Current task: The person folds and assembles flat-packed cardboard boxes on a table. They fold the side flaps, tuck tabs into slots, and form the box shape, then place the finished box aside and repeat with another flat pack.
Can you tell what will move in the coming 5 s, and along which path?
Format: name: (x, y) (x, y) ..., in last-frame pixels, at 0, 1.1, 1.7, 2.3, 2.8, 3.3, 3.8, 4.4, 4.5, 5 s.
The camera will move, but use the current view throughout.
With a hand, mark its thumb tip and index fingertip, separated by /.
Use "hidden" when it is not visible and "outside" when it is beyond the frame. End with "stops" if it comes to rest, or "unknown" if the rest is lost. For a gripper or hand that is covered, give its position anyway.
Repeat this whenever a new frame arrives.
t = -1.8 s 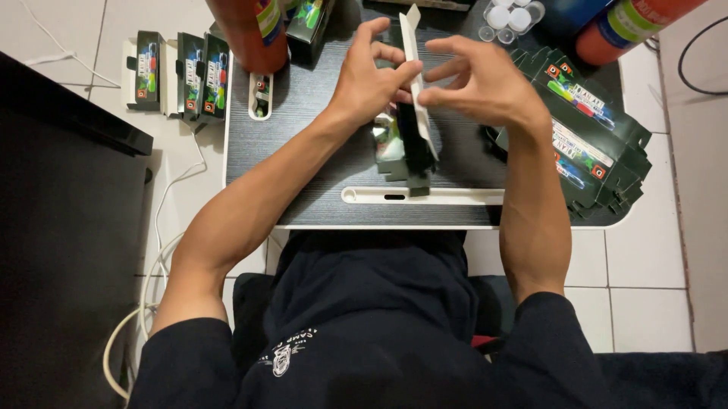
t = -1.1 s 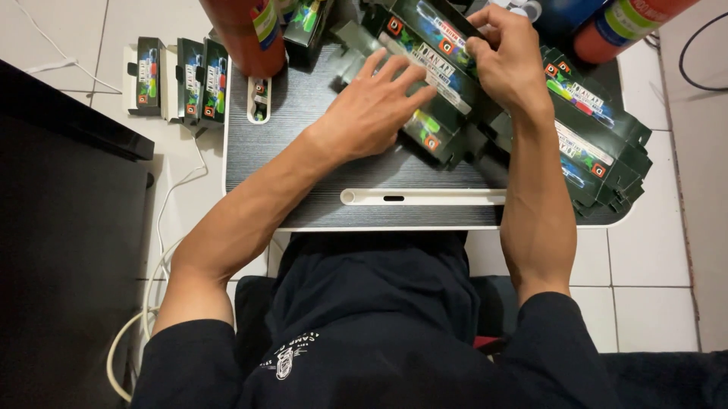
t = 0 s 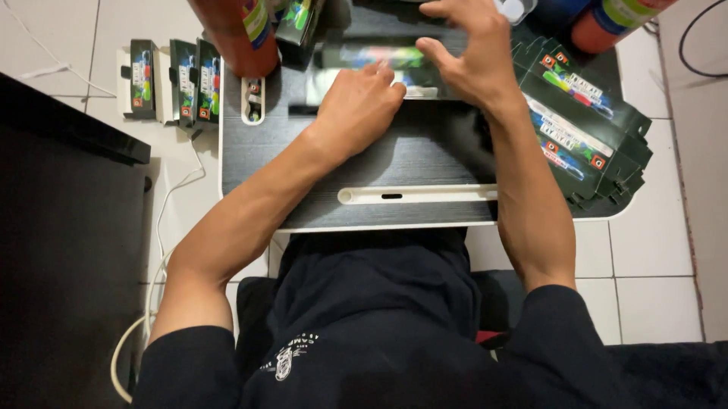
dark green printed flat-pack box with white inside: (381, 68) (377, 89) (383, 92) (381, 92) (383, 89) (379, 78) (370, 68) (398, 56) (390, 50) (406, 95)
left hand: (388, 97)/(389, 98) (392, 96)/(386, 77) (395, 129)/(384, 80) (363, 156)/(376, 73) (382, 92)/(388, 79) (399, 79)/(404, 60) (400, 78)/(380, 80) (404, 56)/(393, 34) (391, 31)/(380, 7) (379, 18)/(366, 2)
right hand: (421, 42)/(423, 15) (403, 82)/(439, 49) (414, 83)/(451, 70) (424, 65)/(456, 72) (426, 61)/(461, 73) (420, 57)/(431, 57) (417, 55)/(431, 55) outside outside (439, 40)/(436, 34)

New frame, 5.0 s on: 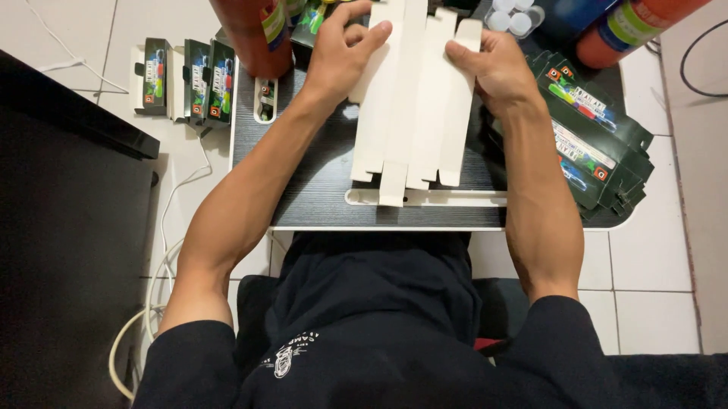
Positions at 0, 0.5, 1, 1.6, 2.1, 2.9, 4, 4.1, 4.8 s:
dark green printed flat-pack box with white inside: (412, 100) (417, 119) (425, 122) (423, 121) (418, 130) (416, 129) (420, 131) (421, 127) (416, 124)
left hand: (388, 25)/(376, 9) (395, 50)/(377, 60) (390, 59)/(377, 54) (383, 57)/(384, 47) (396, 67)/(400, 65) (398, 97)/(392, 79) (402, 107)/(391, 77) (403, 98)/(396, 73) (404, 78)/(402, 41)
right hand: (445, 48)/(443, 42) (427, 71)/(439, 72) (426, 64)/(438, 65) (434, 58)/(445, 60) (424, 54)/(437, 61) (392, 70)/(415, 67) (414, 65)/(421, 68) (420, 64)/(421, 65) (409, 62)/(414, 67)

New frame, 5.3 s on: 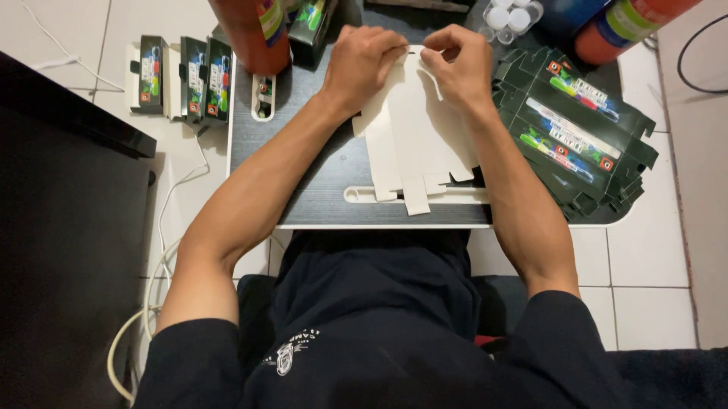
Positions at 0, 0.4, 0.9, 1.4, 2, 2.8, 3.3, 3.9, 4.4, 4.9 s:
dark green printed flat-pack box with white inside: (413, 122) (411, 121) (409, 119) (415, 128) (410, 136) (411, 131) (413, 122) (405, 124) stops
left hand: (403, 49)/(403, 50) (382, 19)/(389, 6) (395, 32)/(394, 34) (414, 56)/(399, 67) (407, 79)/(399, 81) (410, 84)/(391, 79) (394, 44)/(396, 32) (418, 59)/(419, 53) (418, 75)/(410, 76) (421, 79)/(409, 65)
right hand: (425, 52)/(423, 48) (416, 53)/(442, 15) (422, 43)/(432, 25) (425, 43)/(431, 33) (404, 71)/(395, 68) (407, 73)/(413, 73) (436, 56)/(451, 23) (432, 51)/(431, 43) (422, 50)/(428, 54) (430, 52)/(432, 57)

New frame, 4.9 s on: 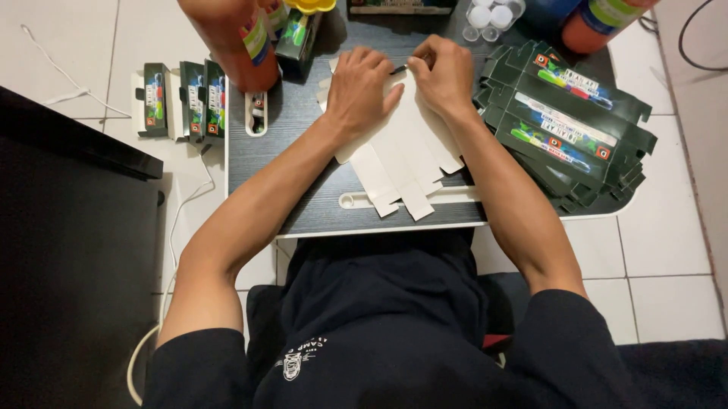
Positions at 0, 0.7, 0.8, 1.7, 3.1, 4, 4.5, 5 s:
dark green printed flat-pack box with white inside: (396, 134) (420, 65) (425, 52) (407, 106) (382, 128) (387, 129) stops
left hand: (403, 85)/(390, 73) (372, 32)/outside (377, 38)/(341, 10) (370, 58)/(349, 34) (388, 84)/(385, 63) (383, 79)/(357, 24) (363, 78)/(386, 77) (386, 92)/(379, 79)
right hand: (411, 58)/(413, 63) (488, 5)/outside outside (447, 74)/(441, 48) (414, 74)/(384, 60) (410, 55)/(408, 58) (410, 52)/(405, 47) (402, 86)/(383, 73)

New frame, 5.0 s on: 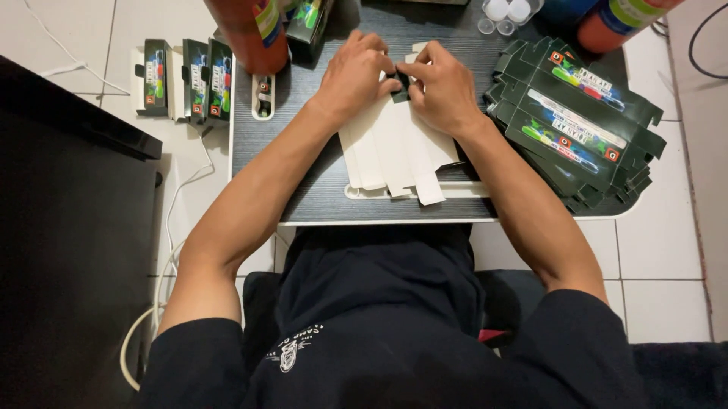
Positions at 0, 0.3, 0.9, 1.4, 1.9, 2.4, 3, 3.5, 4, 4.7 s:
left hand: (399, 84)/(392, 71) (398, 86)/(385, 78) (407, 104)/(399, 72) (386, 46)/(394, 39) (390, 54)/(385, 60) (392, 57)/(379, 60) (388, 37)/(384, 33) (378, 88)/(370, 47) (384, 102)/(386, 80) (392, 98)/(376, 82)
right hand: (415, 80)/(397, 65) (407, 74)/(403, 71) (422, 73)/(404, 62) (411, 77)/(405, 43) (408, 68)/(400, 38) (413, 63)/(404, 42) (408, 74)/(400, 58) (393, 84)/(403, 50) (404, 84)/(417, 64) (392, 98)/(392, 73)

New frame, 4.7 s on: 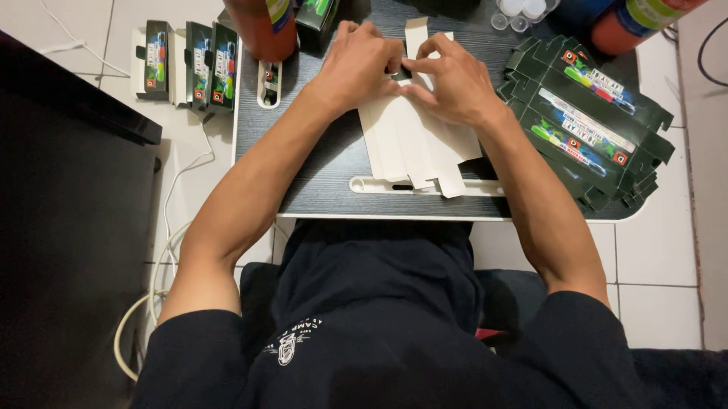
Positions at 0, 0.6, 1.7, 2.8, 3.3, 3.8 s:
dark green printed flat-pack box with white inside: (417, 116) (418, 116) (416, 120) (423, 83) (429, 80) (421, 86)
left hand: (403, 90)/(387, 73) (398, 89)/(388, 63) (377, 76)/(375, 56) (400, 10)/(399, 6) (415, 34)/outside (414, 29)/(402, 28)
right hand: (404, 90)/(405, 64) (403, 90)/(406, 60) (409, 67)/(408, 64) (488, 8)/outside (474, 18)/outside (467, 23)/outside

